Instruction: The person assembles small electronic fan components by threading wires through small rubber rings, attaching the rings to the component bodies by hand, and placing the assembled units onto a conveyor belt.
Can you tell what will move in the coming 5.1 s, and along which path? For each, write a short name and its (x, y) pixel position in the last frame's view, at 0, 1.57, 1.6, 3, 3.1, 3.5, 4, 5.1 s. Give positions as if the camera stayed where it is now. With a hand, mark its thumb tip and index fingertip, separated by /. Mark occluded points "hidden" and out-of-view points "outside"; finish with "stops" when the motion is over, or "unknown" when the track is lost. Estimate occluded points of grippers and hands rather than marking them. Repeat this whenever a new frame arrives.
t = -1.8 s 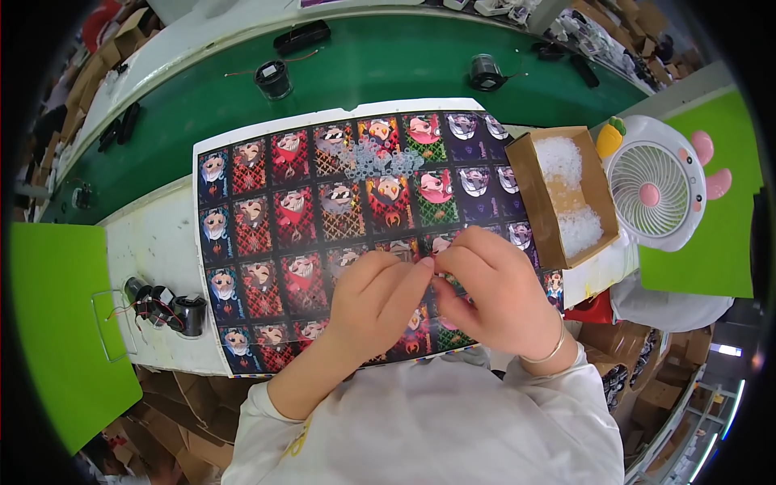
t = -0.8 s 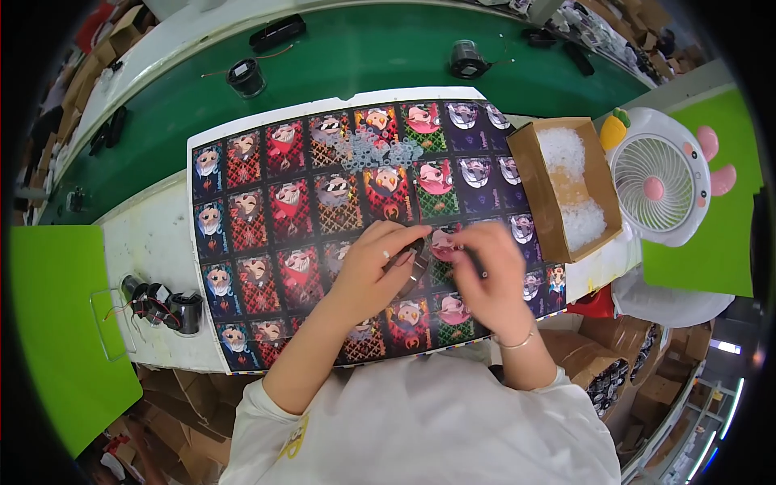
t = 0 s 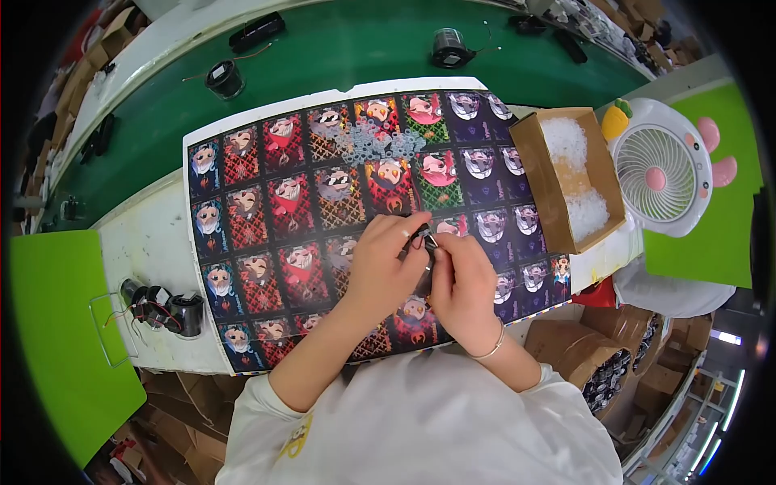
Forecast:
black cylindrical fan component with wires: (421, 261) (178, 102) stops
black cylindrical fan component with wires: (449, 47) hidden hidden (404, 229) (403, 232) (407, 248) (395, 244) (389, 254)
thin metal tool with blue handle: (434, 246) hidden hidden hidden hidden hidden hidden (413, 265)
left hand: (410, 242)/(425, 213) (329, 219)/(334, 188) (330, 219)/(337, 188) (414, 275)/(415, 258) (411, 276)/(412, 259) (403, 277)/(408, 260) (391, 257)/(394, 224) (386, 255)/(394, 224)
right hand: (440, 254)/(436, 241) (404, 51)/(418, 31) (399, 51)/(412, 29) (416, 279)/(417, 266) (416, 275)/(417, 262) (439, 258)/(432, 257) (404, 250)/(398, 239) (417, 268)/(420, 261)

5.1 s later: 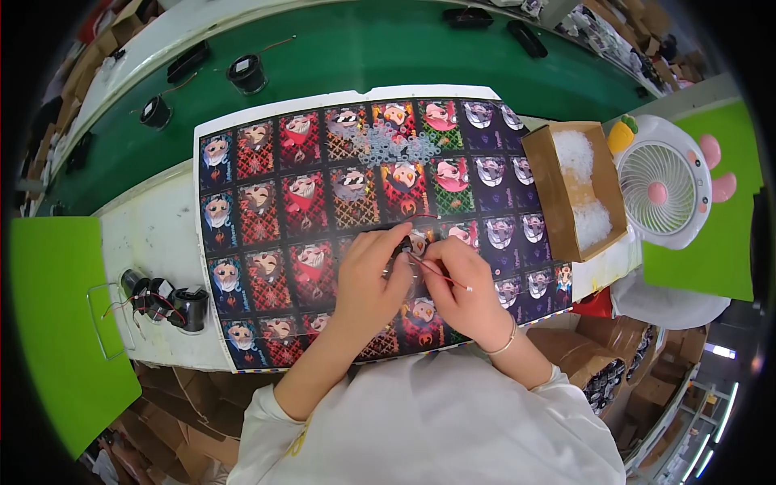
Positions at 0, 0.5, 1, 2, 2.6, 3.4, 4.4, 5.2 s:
black cylindrical fan component with wires: (409, 255) (401, 252) (404, 264) (396, 288) (430, 242) (443, 249) (445, 252) (455, 265)
thin metal tool with blue handle: (426, 267) (417, 251) (422, 232) (509, 229) (509, 229) (509, 229) (434, 256) (450, 244)
small translucent rubber ring: hidden hidden hidden hidden (457, 266) (428, 248) (423, 252) (421, 246)
left hand: (398, 256)/(407, 226) (403, 253)/(405, 225) (403, 247)/(409, 226) (421, 273)/(428, 261) (449, 278)/(449, 272) (422, 258)/(426, 233) (416, 257)/(431, 231) (409, 247)/(422, 234)
right hand: (428, 270)/(431, 264) (424, 262)/(419, 243) (454, 236)/(440, 226) (450, 152)/(451, 149) (465, 270)/(467, 266) (443, 252)/(432, 237) (442, 265)/(443, 260) (455, 250)/(450, 249)

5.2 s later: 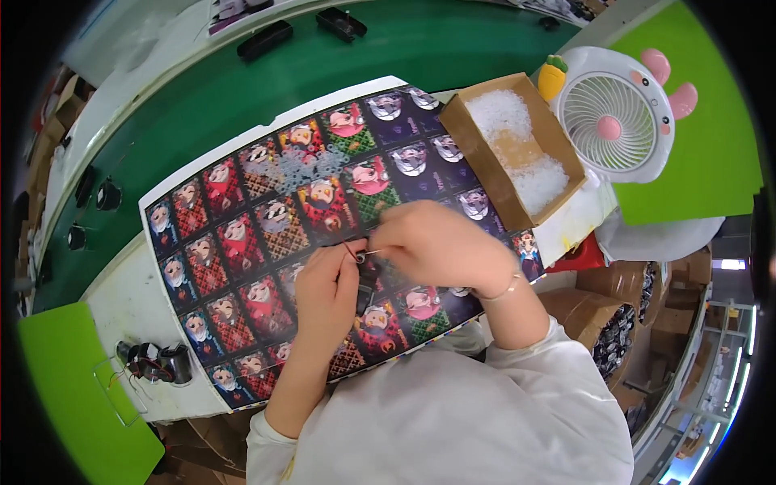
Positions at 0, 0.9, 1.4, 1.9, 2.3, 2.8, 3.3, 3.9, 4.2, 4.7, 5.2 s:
black cylindrical fan component with wires: (363, 279) (288, 60) (240, 84) stops
black cylindrical fan component with wires: (175, 364) (179, 357) (306, 302) (335, 295) (363, 274) (384, 290) (386, 295) (387, 290) (384, 287) (379, 289) (355, 298)
thin metal tool with blue handle: (380, 251) hidden hidden hidden hidden (442, 230) (442, 230) (386, 286) (375, 273) (399, 256) (425, 238)
left hand: (348, 262)/(358, 246) (175, 358)/(164, 355) (322, 316)/(321, 306) (353, 304)/(348, 285) (362, 308)/(359, 292) (370, 285)/(374, 257) (375, 282)/(381, 253) (367, 278)/(374, 253) (367, 275)/(371, 251) (365, 273)/(368, 253) (322, 286)/(333, 265)
right hand: (393, 253)/(387, 253) (318, 70)/(318, 31) (366, 174)/(372, 169) (369, 302)/(370, 297) (381, 297)/(373, 295) (382, 260)/(372, 254) (395, 275)/(374, 267) (400, 292)/(402, 283) (391, 276)/(386, 269) (387, 261)/(384, 258) (389, 304)/(355, 282)

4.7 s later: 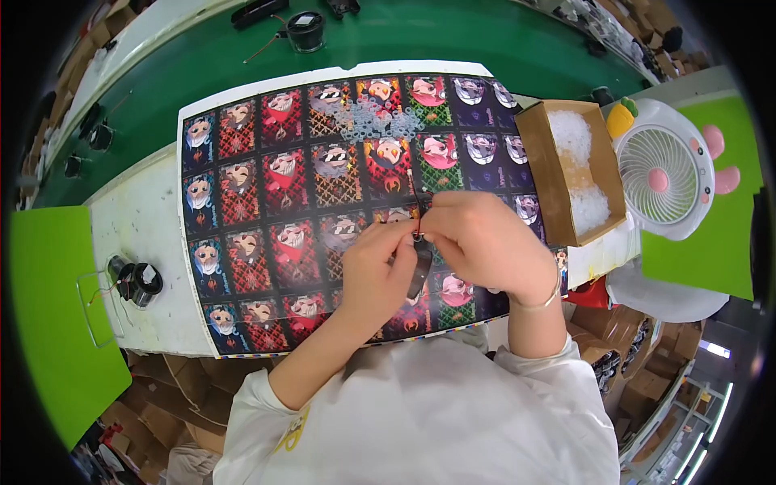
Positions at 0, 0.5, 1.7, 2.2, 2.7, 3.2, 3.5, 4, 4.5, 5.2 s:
black cylindrical fan component with wires: (418, 264) (396, 266) (362, 287) (361, 256) (389, 252) (385, 256) (386, 249) (385, 255) (388, 258) (388, 250)
thin metal tool with blue handle: (460, 234) (489, 224) (489, 224) (489, 224) (489, 224) (489, 224) (479, 214) (374, 254) (376, 241) (395, 244)
small translucent rubber ring: hidden hidden (418, 272) (410, 268) (390, 233) (384, 236) (388, 242) hidden hidden hidden
left hand: (408, 244)/(417, 224) (363, 245)/(380, 227) (391, 273)/(393, 261) (407, 293)/(412, 280) (383, 247)/(390, 220) (381, 248)/(391, 215) (381, 251)/(392, 218) (373, 257)/(388, 214) (383, 252)/(390, 212) (378, 242)/(390, 212)
right hand: (437, 237)/(434, 233) (426, 281)/(403, 250) (419, 278)/(422, 265) (415, 282)/(417, 273) (403, 238)/(397, 223) (402, 250)/(391, 241) (487, 221)/(492, 211) (399, 252)/(386, 234) (400, 248)/(384, 233) (413, 253)/(402, 240)

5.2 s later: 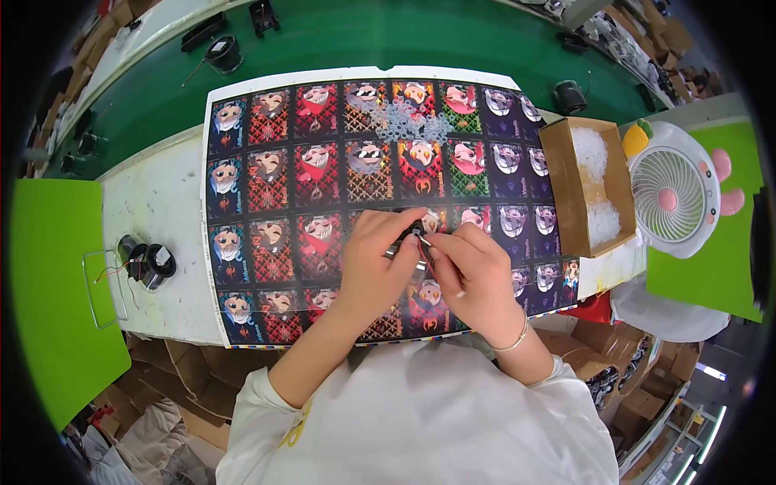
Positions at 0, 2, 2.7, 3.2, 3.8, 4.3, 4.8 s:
black cylindrical fan component with wires: (415, 249) (399, 309) (403, 294) (436, 10) (413, 20) stops
black cylindrical fan component with wires: (570, 97) (570, 97) (570, 97) (570, 97) (536, 35) (375, 259) (378, 235)
thin metal tool with blue handle: (426, 242) (523, 228) stops
left hand: (405, 240)/(420, 212) (365, 259)/(414, 228) (384, 244)/(414, 211) (300, 220)/(289, 171) (348, 260)/(367, 245) (389, 276)/(393, 243) (417, 272)/(424, 255)
right hand: (440, 253)/(431, 239) (432, 276)/(434, 256) (435, 282)/(440, 219) (406, 40)/(422, 8) (508, 58)/(520, 37) (475, 142)/(467, 132) (445, 232)/(450, 228)

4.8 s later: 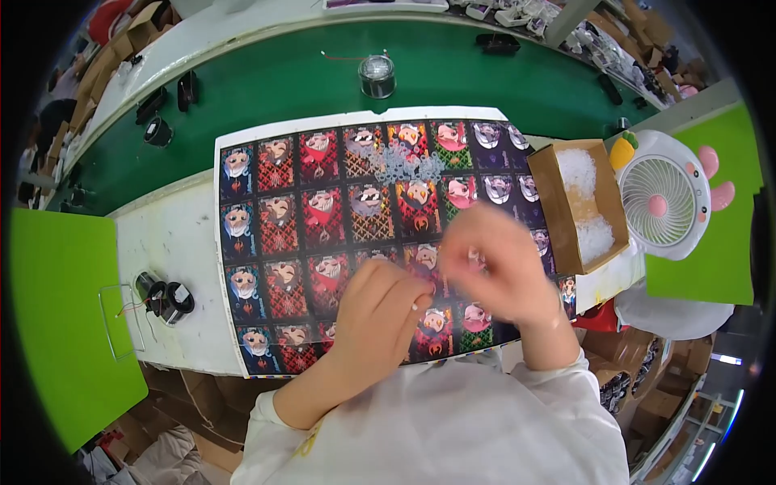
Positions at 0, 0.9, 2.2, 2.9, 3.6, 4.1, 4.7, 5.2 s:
black cylindrical fan component with wires: (382, 273) (414, 286) (423, 289) (420, 282) (424, 288) (401, 283) (391, 278) (418, 270)
thin metal tool with blue handle: (517, 253) (517, 253) (517, 253) (432, 285) (434, 270) (511, 235) hidden hidden
left hand: (419, 303)/(424, 288) (424, 303)/(443, 256) (415, 279)/(424, 255) (412, 282)/(424, 254) (416, 273)/(422, 252) (375, 276)/(383, 249) (422, 301)/(429, 286) (428, 299)/(436, 284)
right hand: (442, 267)/(446, 263) (447, 307)/(452, 295) (438, 278)/(431, 267) (445, 293)/(450, 285) (451, 287)/(438, 269) (512, 232)/(511, 226) (448, 183)/(450, 181) (448, 295)/(451, 291)

